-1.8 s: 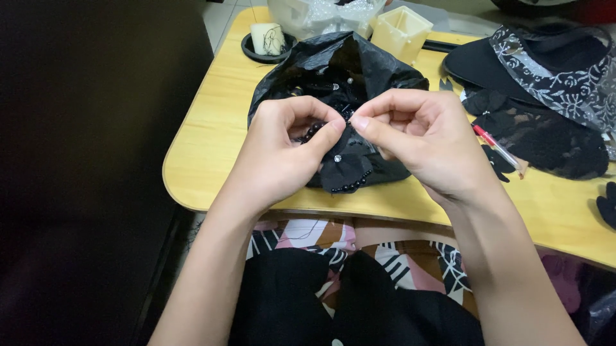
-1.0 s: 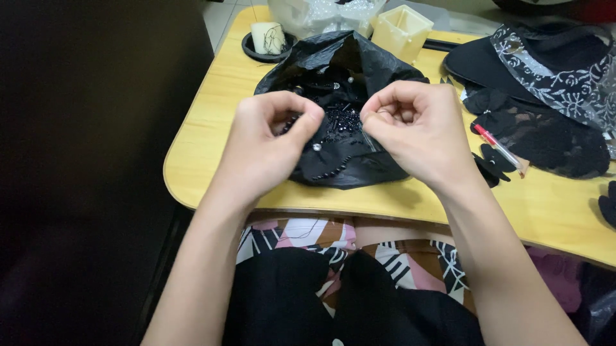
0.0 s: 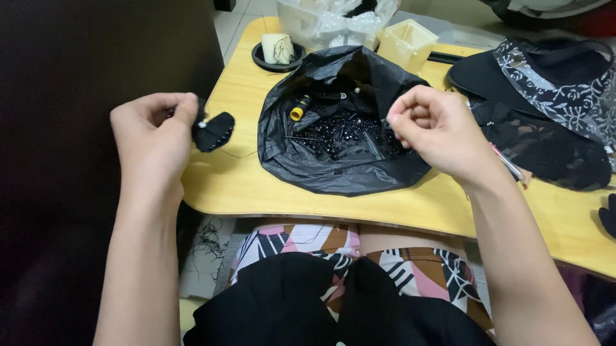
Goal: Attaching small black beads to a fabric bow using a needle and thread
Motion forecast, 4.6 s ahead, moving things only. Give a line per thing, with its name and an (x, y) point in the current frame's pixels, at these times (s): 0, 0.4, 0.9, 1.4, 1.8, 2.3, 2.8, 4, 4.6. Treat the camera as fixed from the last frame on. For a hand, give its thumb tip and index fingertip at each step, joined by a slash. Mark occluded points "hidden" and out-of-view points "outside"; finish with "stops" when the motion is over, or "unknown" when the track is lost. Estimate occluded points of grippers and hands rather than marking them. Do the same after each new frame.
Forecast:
black beaded fabric bow: (204, 126) (326, 168) (320, 170) (323, 169) (261, 147) (246, 141) (310, 147) (307, 165) (309, 177)
sewing needle with black thread: (387, 121) (322, 134) (327, 137) (334, 137) (368, 122) (422, 90) (340, 109) (395, 101) (353, 156)
left hand: (191, 95)/(196, 96) (327, 135)/(333, 136) (325, 139)/(327, 140) (328, 137)/(327, 142) (259, 116)/(262, 117) (242, 110)/(244, 112) (302, 120)/(307, 114) (305, 137)/(309, 138) (309, 151)/(311, 149)
right hand: (395, 121)/(389, 117) (321, 146)/(316, 127) (330, 142)/(328, 141) (337, 139)/(340, 148) (375, 122)/(375, 133) (424, 93)/(424, 90) (343, 121)/(335, 128) (398, 107)/(391, 111) (369, 163)/(360, 157)

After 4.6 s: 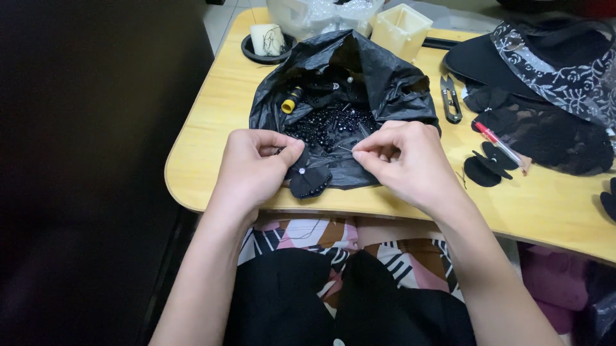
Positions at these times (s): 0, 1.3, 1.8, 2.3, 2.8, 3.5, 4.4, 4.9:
black beaded fabric bow: (302, 172) (303, 173) (304, 172) (305, 173) (309, 168) (318, 181) (292, 203) (309, 202)
sewing needle with black thread: (346, 149) (345, 149) (346, 149) (350, 149) (320, 122) (340, 125) (481, 59) (321, 144)
left hand: (301, 146)/(303, 143) (301, 149)/(303, 146) (302, 147)/(306, 144) (302, 147)/(306, 140) (331, 129)/(331, 117) (343, 137)/(344, 136) (323, 170)/(326, 184) (326, 154)/(333, 166)
right hand: (364, 155)/(354, 149) (362, 155)/(354, 151) (361, 156)/(350, 148) (361, 153)/(356, 149) (328, 134)/(330, 131) (343, 120)/(343, 116) (481, 59)/(474, 75) (324, 149)/(316, 134)

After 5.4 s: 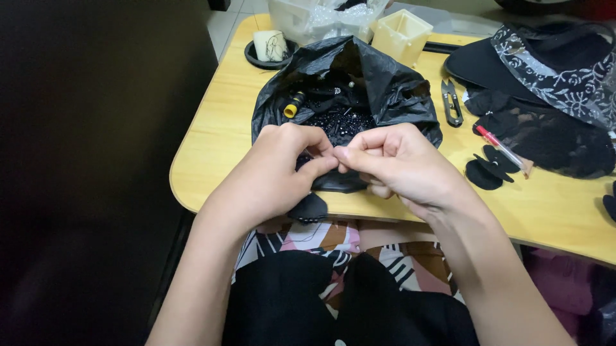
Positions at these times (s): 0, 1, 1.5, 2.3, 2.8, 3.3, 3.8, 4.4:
black beaded fabric bow: (308, 200) (331, 171) (336, 170) (317, 173) (251, 157) (289, 148) (309, 150) (311, 150)
sewing needle with black thread: (334, 152) (342, 139) (346, 137) (357, 138) (393, 107) (397, 77) (313, 121) (316, 119)
left hand: (336, 157)/(334, 169) (334, 138)/(337, 140) (342, 138)/(343, 142) (321, 139)/(323, 145) (245, 127)/(247, 132) (275, 118)/(281, 118) (305, 122)/(306, 121) (307, 118)/(309, 118)
right hand: (334, 151)/(341, 175) (348, 139)/(345, 144) (348, 140)/(346, 142) (359, 135)/(359, 139) (396, 105)/(401, 105) (395, 94)/(386, 99) (316, 129)/(314, 143) (318, 127)/(316, 143)

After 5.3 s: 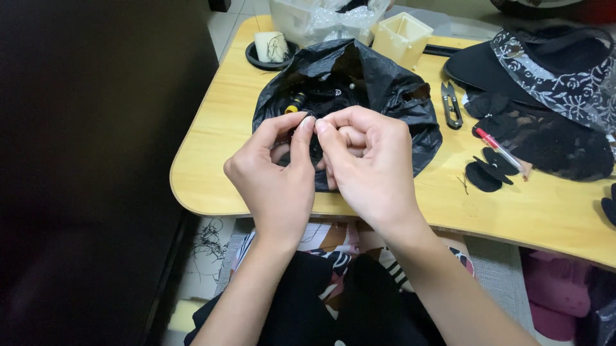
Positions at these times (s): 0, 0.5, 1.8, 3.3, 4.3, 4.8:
black beaded fabric bow: (314, 149) (299, 156) (318, 187) (318, 157) stops
sewing needle with black thread: (316, 119) (317, 108) (347, 135) (354, 130) (352, 132) (355, 136)
left hand: (308, 120)/(308, 120) (315, 129)/(320, 126) (328, 160)/(331, 165) (340, 141)/(347, 140) (341, 139)/(343, 141) (344, 144)/(346, 146)
right hand: (318, 122)/(316, 140) (319, 116)/(327, 118) (356, 140)/(349, 138) (355, 130)/(353, 145) (361, 124)/(360, 132) (362, 126)/(363, 134)

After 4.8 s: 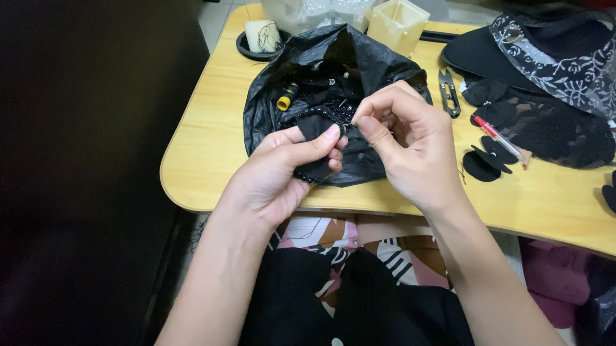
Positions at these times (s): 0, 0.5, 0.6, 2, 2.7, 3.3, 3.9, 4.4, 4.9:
black beaded fabric bow: (315, 146) (314, 147) (314, 147) (321, 141) (311, 133) (276, 135) (297, 149) (299, 149) (303, 147)
sewing needle with black thread: (349, 125) (350, 127) (349, 126) (349, 118) (334, 123) (421, 70) (334, 128) (334, 134) (338, 141)
left hand: (338, 133)/(340, 135) (339, 134)/(341, 138) (338, 134)/(342, 138) (346, 129)/(349, 129) (339, 129)/(337, 134) (305, 129)/(298, 143) (325, 139)/(313, 143) (329, 140)/(323, 142) (333, 142)/(328, 147)
right hand: (356, 114)/(357, 122) (357, 115)/(356, 123) (357, 114)/(356, 123) (351, 118)/(352, 110) (334, 119)/(336, 122) (426, 62)/(427, 73) (350, 113)/(341, 119) (349, 116)/(341, 125) (355, 115)/(339, 131)

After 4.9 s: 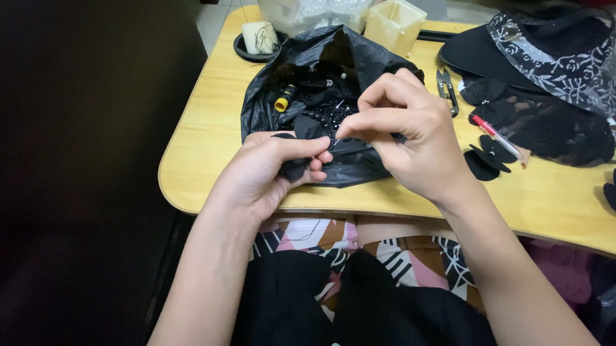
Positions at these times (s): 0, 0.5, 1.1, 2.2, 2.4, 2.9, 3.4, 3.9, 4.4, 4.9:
black beaded fabric bow: (301, 149) (285, 146) (290, 148) (296, 146) (296, 145) (298, 147) (301, 148) (298, 144) (304, 138) (308, 135)
sewing needle with black thread: (336, 142) (388, 86) (363, 104) (364, 102) (361, 117) (336, 137) (337, 140) stops
left hand: (331, 143)/(326, 148) (315, 142)/(310, 147) (322, 141)/(312, 152) (327, 137)/(321, 151) (326, 137)/(317, 150) (327, 140)/(321, 152) (331, 142)/(324, 153) (329, 143)/(318, 154) (332, 142)/(312, 147) (333, 141)/(326, 158)
right hand: (353, 116)/(337, 133) (392, 92)/(392, 88) (365, 107)/(357, 134) (367, 101)/(359, 118) (367, 105)/(364, 122) (348, 121)/(341, 130) (344, 122)/(342, 130) (356, 123)/(338, 134) (372, 120)/(344, 137) (373, 116)/(349, 138)

